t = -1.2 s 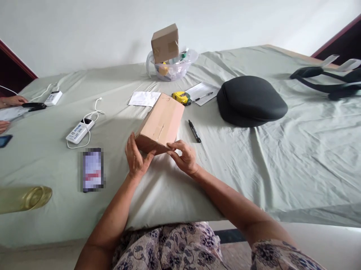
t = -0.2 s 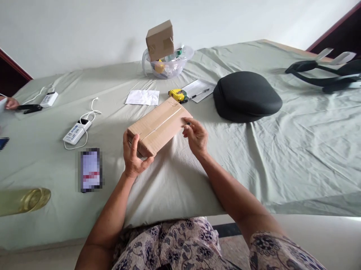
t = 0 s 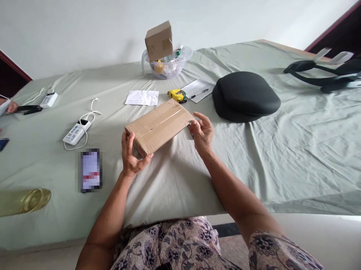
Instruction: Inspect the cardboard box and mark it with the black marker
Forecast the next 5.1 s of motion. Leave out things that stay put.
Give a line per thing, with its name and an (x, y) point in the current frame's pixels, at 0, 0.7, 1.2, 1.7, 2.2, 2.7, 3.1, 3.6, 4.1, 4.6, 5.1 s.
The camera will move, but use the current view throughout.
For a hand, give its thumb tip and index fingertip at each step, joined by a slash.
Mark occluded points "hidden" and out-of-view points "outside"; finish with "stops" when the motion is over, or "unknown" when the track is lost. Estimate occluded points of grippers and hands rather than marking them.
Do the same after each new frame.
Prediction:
flat cardboard box with marker scribbles: (159, 128) (148, 127) (147, 124) (150, 125) (145, 123) (150, 125) (149, 124) (150, 126) (144, 127) (146, 131) (149, 127)
left hand: (152, 155)/(131, 134) (127, 143)/(113, 128) (137, 144)/(122, 130) (150, 146)/(125, 133) (137, 142)/(119, 134) (132, 140)/(126, 135) (138, 146)/(130, 143) (148, 144)/(127, 139) (138, 142)/(114, 132) (140, 142)/(119, 130) (145, 148)/(128, 130)
right hand: (192, 119)/(189, 116) (183, 125)/(178, 128) (180, 128)/(176, 130) (158, 144)/(178, 123) (173, 137)/(173, 125) (167, 133)/(173, 126) (168, 142)/(170, 136) (161, 143)/(179, 122) (165, 146)/(171, 128) (160, 157)/(164, 130) (155, 158)/(157, 148)

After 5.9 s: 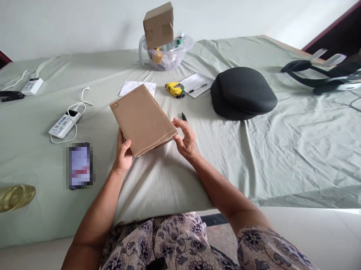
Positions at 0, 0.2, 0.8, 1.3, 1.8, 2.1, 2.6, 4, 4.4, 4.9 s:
flat cardboard box with marker scribbles: (143, 121) (139, 119) (152, 122) (148, 124) (151, 123) (155, 124) (155, 127) (141, 125) (146, 124) (146, 122)
left hand: (130, 139)/(128, 123) (121, 137)/(128, 127) (133, 137)/(134, 132) (153, 159)/(127, 133) (162, 155)/(134, 131) (159, 153)/(142, 135) (151, 156)/(135, 135) (103, 137)/(103, 123) (128, 139)/(114, 125) (144, 144)/(146, 134)
right hand: (173, 138)/(168, 120) (173, 134)/(165, 123) (166, 147)/(163, 131) (163, 151)/(155, 136) (156, 154)/(154, 141) (156, 157)/(154, 144) (187, 116)/(186, 116) (165, 134)/(173, 134) (167, 131)/(171, 121) (158, 140)/(151, 133)

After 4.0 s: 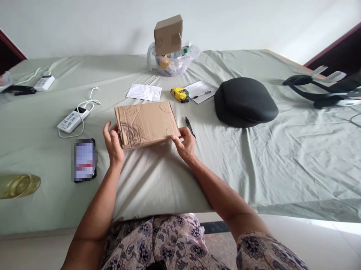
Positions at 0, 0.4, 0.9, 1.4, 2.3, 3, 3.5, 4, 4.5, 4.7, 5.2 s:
flat cardboard box with marker scribbles: (147, 124) (152, 124) (153, 122) (153, 121) (148, 125) (154, 121) (154, 122) (153, 119) stops
left hand: (112, 133)/(111, 121) (134, 137)/(122, 122) (149, 143)/(152, 133) (148, 144)/(153, 133) (131, 135)/(114, 124) (157, 147)/(147, 132) (154, 147)/(147, 132) (140, 140)/(136, 126) (144, 144)/(137, 136) (149, 144)/(136, 133) (149, 144)/(135, 135)
right hand: (170, 135)/(177, 136) (172, 132)/(177, 123) (162, 141)/(156, 133) (164, 139)/(158, 131) (170, 137)/(169, 135) (160, 147)/(155, 142) (181, 127)/(180, 123) (168, 136)/(173, 138) (162, 142)/(166, 140) (158, 142)/(168, 139) (157, 141)/(171, 140)

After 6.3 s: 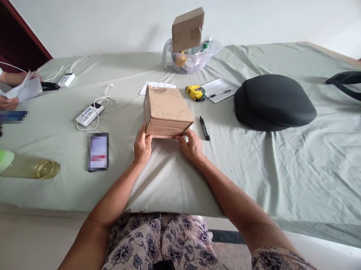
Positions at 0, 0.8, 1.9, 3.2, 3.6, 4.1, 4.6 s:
flat cardboard box with marker scribbles: (168, 112) (172, 115) (163, 116) (159, 115) (159, 115) (158, 115) (161, 115)
black marker: (205, 128) (205, 128) (204, 124) (186, 139) (197, 139) (205, 134) (200, 124)
left hand: (150, 134)/(147, 125) (160, 136)/(151, 126) (155, 133)/(150, 129) (152, 131)/(147, 128) (152, 131)/(147, 128) (151, 131)/(145, 127) (144, 137)/(144, 135)
right hand: (176, 135)/(181, 138) (193, 128)/(190, 119) (199, 123)/(200, 119) (182, 144)/(180, 138) (191, 140)/(190, 137) (200, 139)/(200, 133) (192, 130)/(194, 124)

